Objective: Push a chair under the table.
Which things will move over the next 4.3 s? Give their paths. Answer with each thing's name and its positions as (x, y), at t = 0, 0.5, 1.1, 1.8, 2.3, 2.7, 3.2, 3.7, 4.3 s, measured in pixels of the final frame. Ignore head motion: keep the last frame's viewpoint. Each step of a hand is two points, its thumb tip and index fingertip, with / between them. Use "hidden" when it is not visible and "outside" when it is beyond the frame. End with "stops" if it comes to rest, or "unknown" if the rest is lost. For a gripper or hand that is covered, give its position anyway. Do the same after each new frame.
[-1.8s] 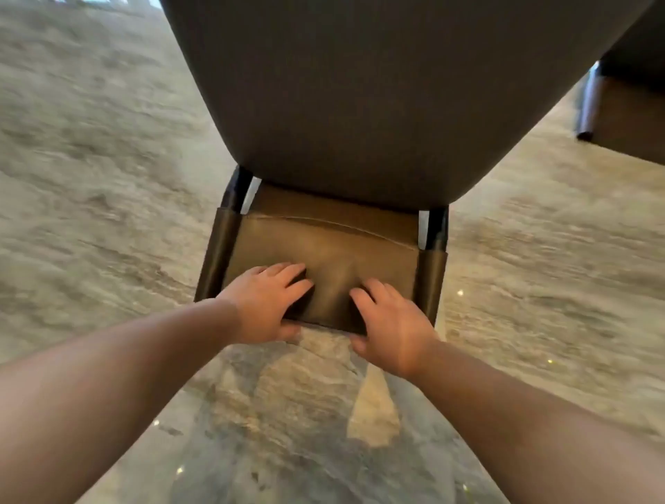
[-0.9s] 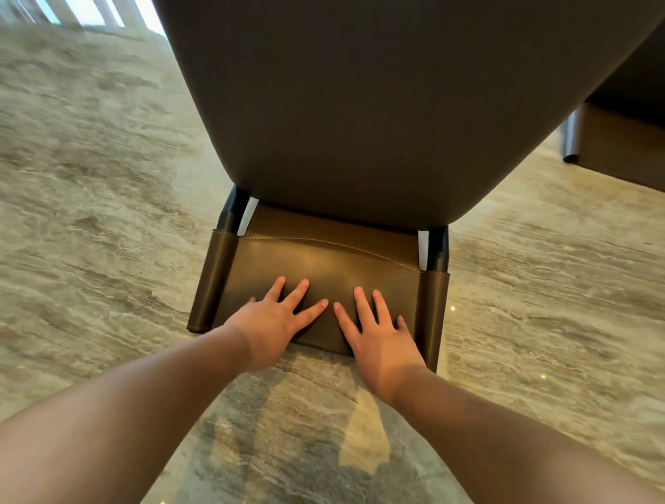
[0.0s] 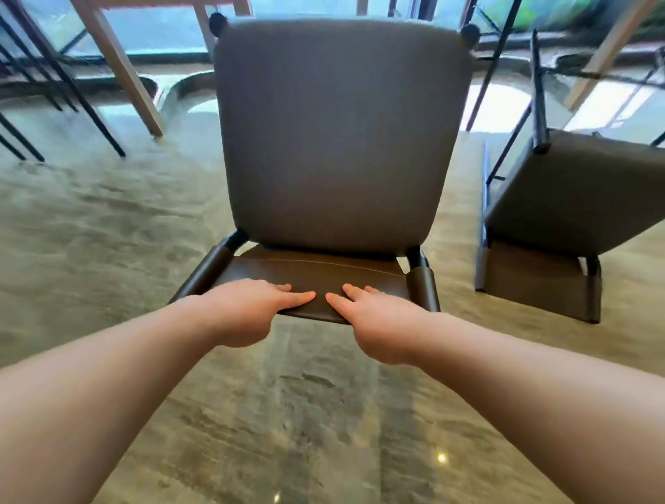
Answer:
dark brown bar stool: (338, 182) outside outside outside outside outside outside outside outside
left hand: (258, 306)/(321, 284) (248, 35)/outside outside outside outside outside outside outside outside
right hand: (366, 320)/(326, 285) (397, 50)/(373, 7) outside outside outside outside outside outside outside

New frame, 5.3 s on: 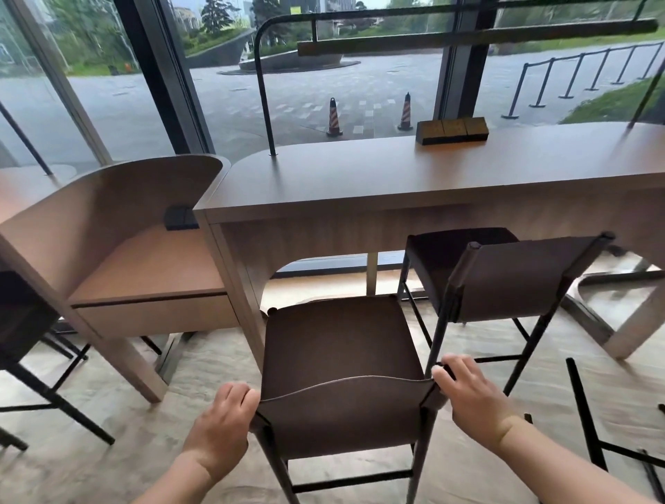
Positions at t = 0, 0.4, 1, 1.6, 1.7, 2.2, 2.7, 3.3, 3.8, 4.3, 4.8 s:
dark brown bar stool: (343, 379) (340, 350) (337, 348) (347, 386) (343, 382) (346, 387) (341, 411) (338, 404) (341, 392) (346, 347) (352, 351)
left hand: (220, 443)/(249, 412) (227, 366)/(250, 346) (249, 335)/(250, 328) (275, 411)/(286, 407) (306, 389)/(309, 383) (321, 329)/(310, 297) (325, 332)/(293, 326) (302, 322)/(268, 328) (288, 312)/(272, 345) (289, 271)/(279, 300) (299, 266)/(281, 284)
right hand: (479, 415)/(442, 382) (449, 343)/(426, 324) (408, 325)/(410, 313) (433, 397)/(431, 393) (421, 401)/(423, 389) (364, 324)/(385, 305) (368, 341)/(393, 321) (370, 327)/(398, 313) (372, 317)/(406, 314) (365, 269)/(396, 266) (365, 258)/(386, 261)

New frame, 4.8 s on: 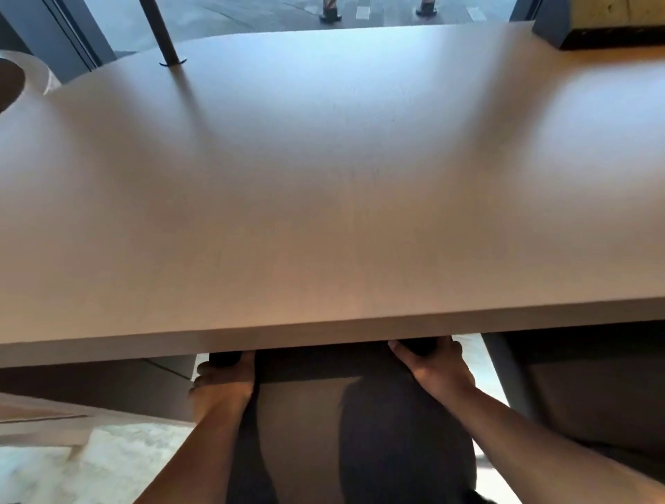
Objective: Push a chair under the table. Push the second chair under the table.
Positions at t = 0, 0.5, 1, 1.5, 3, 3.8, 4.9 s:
dark brown bar stool: (348, 421) (341, 406) (329, 377) (328, 375) (368, 362) (368, 362) hidden
left hand: (248, 339)/(212, 371) (309, 421)/(262, 359) (373, 465)/(330, 385) outside outside unknown
right hand: (391, 341)/(429, 326) (393, 388)/(420, 322) (413, 486)/(408, 373) outside outside unknown

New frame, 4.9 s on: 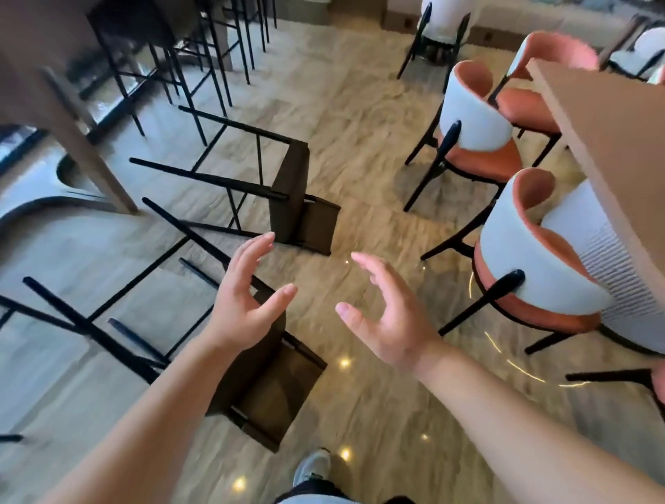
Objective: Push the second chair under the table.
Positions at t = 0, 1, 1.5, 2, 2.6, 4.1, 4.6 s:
dark brown bar stool: (244, 364) (244, 364) (253, 362) (245, 358) (246, 357) (207, 310) (114, 229)
left hand: (293, 279)/(277, 234) (306, 356)/(284, 348) (300, 398)/(287, 390) (301, 407)/(292, 389) (300, 408)/(290, 388) (258, 382)/(269, 349) (133, 286)/(143, 264)
right hand: (339, 303)/(350, 254) (326, 347)/(314, 330) (307, 388)/(295, 376) (311, 387)/(295, 383) (310, 394)/(294, 384) (294, 331)/(272, 335) (201, 233)/(174, 234)

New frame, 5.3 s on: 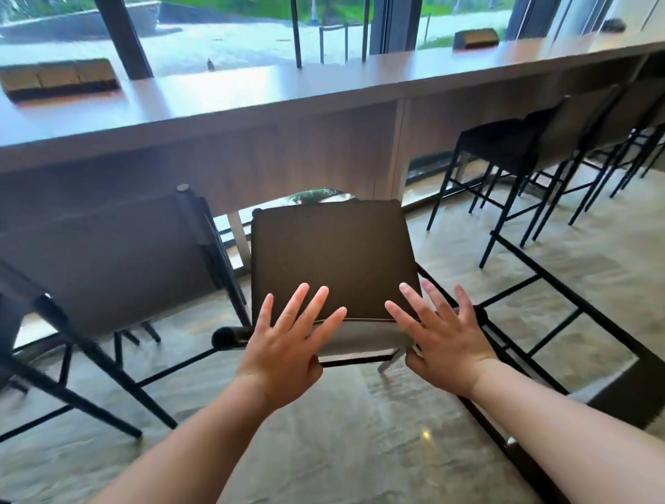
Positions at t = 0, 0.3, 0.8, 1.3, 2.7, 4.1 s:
dark brown bar stool: (332, 286) (333, 272) (325, 270) (328, 260) (329, 257) (306, 240)
left hand: (313, 365)/(337, 308) (314, 320)/(330, 271) (309, 290)/(325, 244) (310, 244)/(327, 198) (249, 209)/(268, 203) (253, 189)/(265, 187)
right hand: (412, 359)/(391, 304) (404, 314)/(385, 267) (396, 282)/(374, 244) (376, 237)/(362, 199) (408, 206)/(380, 189) (393, 166)/(369, 161)

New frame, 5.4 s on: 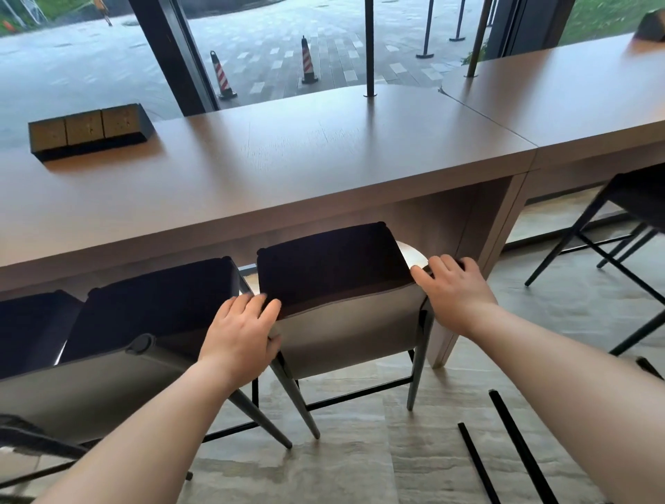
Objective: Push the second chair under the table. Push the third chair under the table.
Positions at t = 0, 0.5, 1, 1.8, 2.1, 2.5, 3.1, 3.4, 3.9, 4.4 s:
dark brown bar stool: (338, 301) (360, 299) stops
left hand: (269, 337)/(268, 308) (332, 356)/(283, 251) unknown
right hand: (440, 296)/(415, 268) (410, 331)/(430, 250) unknown

